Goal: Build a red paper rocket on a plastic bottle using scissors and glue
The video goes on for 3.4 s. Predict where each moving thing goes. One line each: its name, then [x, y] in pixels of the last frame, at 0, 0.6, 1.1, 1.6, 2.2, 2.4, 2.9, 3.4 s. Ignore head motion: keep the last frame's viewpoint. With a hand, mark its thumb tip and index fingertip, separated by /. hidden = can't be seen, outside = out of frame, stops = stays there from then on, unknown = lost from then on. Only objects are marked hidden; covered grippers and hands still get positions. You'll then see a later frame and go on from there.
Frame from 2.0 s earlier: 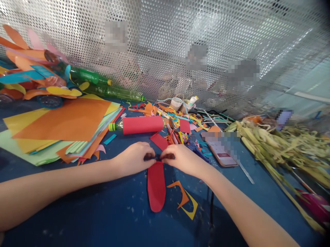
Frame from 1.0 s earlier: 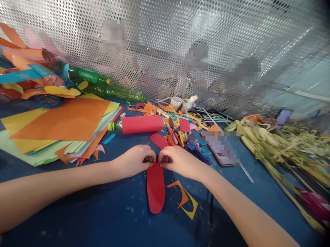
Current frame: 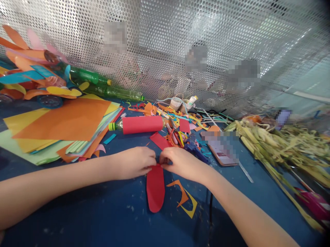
red paper fin with rounded tip: [155, 188] [155, 160] [158, 156] [158, 159] [161, 162] [158, 168] [160, 158] [152, 163]
left hand: [151, 167]/[153, 169] [155, 146]/[156, 145] [154, 140]/[155, 140] [154, 143]/[154, 142] [154, 146]/[154, 143] [154, 150]/[154, 146] [150, 138]/[153, 140] [155, 149]/[155, 143]
right hand: [164, 166]/[162, 165] [166, 149]/[165, 147] [169, 143]/[167, 142] [166, 143]/[165, 142] [164, 139]/[155, 139] [157, 151]/[153, 147] [165, 140]/[159, 138] [157, 151]/[159, 146]

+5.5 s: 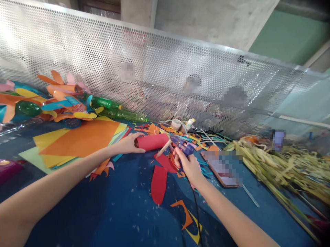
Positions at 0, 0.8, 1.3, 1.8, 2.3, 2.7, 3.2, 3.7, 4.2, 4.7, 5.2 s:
plastic bottle wrapped in red paper: [152, 142] [147, 143] [147, 143] [153, 143] [153, 142] [155, 143] [156, 144] [156, 144] [157, 146] stops
blue hot glue gun: [184, 146] [196, 140] [200, 141] [176, 155] [170, 159] [163, 162] [161, 162] [167, 159] [185, 150] stops
left hand: [145, 152]/[145, 135] [177, 143]/[175, 146] unknown
right hand: [176, 148]/[174, 157] [191, 142]/[186, 149] [197, 140]/[191, 147] [170, 158]/[166, 164] [164, 163]/[162, 169] [160, 169]/[160, 175] [158, 168]/[159, 176] [163, 164]/[163, 169] [177, 153]/[177, 151] [179, 151]/[179, 145] [178, 151]/[177, 147]

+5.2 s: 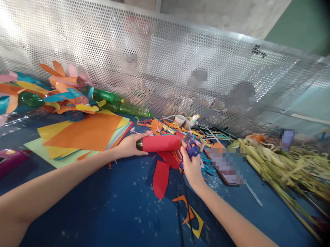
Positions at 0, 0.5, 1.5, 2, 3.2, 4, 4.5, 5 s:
blue hot glue gun: [191, 146] [185, 149] [190, 146] [190, 145] [161, 163] [160, 164] [165, 159] [160, 165]
right hand: [182, 147]/[182, 143] [176, 154]/[179, 149] [183, 146]/[182, 143] [185, 146]/[183, 142] [158, 169]/[158, 169] [157, 169]/[157, 170] [161, 165]/[162, 166] [156, 170]/[156, 169]

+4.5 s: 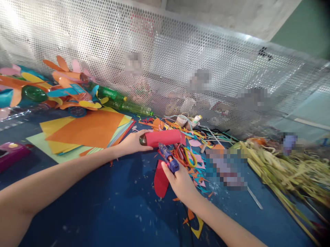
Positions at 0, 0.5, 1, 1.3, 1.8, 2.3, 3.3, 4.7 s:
red paper fin with rounded tip: [161, 180] [161, 180] [161, 180] [161, 180] [161, 180] [162, 176] [157, 164] [159, 164]
blue hot glue gun: [169, 158] [163, 164] [191, 148] [192, 145] [194, 150] [196, 156] stops
right hand: [163, 164]/[164, 165] [159, 169]/[159, 168] [180, 151]/[180, 160] [192, 151]/[193, 145] [182, 157]/[180, 157] [167, 162]/[164, 160] [162, 150]/[169, 152] [161, 149]/[167, 151]

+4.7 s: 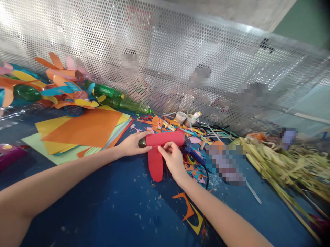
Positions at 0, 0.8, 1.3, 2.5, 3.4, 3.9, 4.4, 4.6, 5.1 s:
red paper fin with rounded tip: [155, 163] [156, 162] [153, 160] [161, 151] hidden hidden [156, 140] stops
plastic bottle wrapped in red paper: [163, 139] [163, 139] [162, 140] [167, 131] [160, 152] [156, 133] [142, 151] stops
left hand: [151, 148]/[153, 133] [151, 147]/[153, 132] [145, 132]/[150, 130] [148, 130]/[152, 130] [148, 132]/[151, 119] [139, 122]/[141, 114] [145, 133]/[146, 134] [151, 147]/[154, 138] [151, 160]/[156, 143]
right hand: [160, 147]/[166, 149] [164, 144]/[166, 149] [173, 143]/[171, 145] [177, 136]/[174, 134] [193, 129]/[186, 132] unknown

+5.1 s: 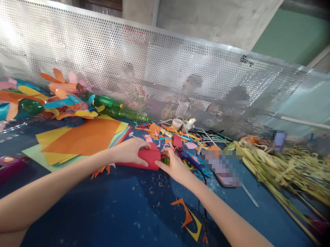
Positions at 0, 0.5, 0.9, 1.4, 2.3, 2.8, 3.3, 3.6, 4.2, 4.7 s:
plastic bottle wrapped in red paper: [141, 158] [141, 158] [140, 158] [142, 156] [145, 147] stops
blue hot glue gun: [191, 161] [191, 161] [191, 161] hidden hidden [188, 159] [194, 148] [181, 159] [168, 166] [169, 165]
left hand: [148, 166]/[153, 150] [149, 167]/[153, 152] [148, 168]/[153, 150] [123, 166]/[138, 143] [134, 155]/[139, 136] [134, 156]/[139, 137] [135, 155]/[140, 137] stops
right hand: [157, 162]/[161, 153] [157, 163]/[157, 151] [157, 163]/[157, 152] [171, 153]/[170, 153] [172, 154]/[174, 155] [193, 164]/[196, 162] [190, 154]/[196, 153] [175, 165]/[173, 163] [165, 174]/[164, 172] [165, 172]/[164, 167]

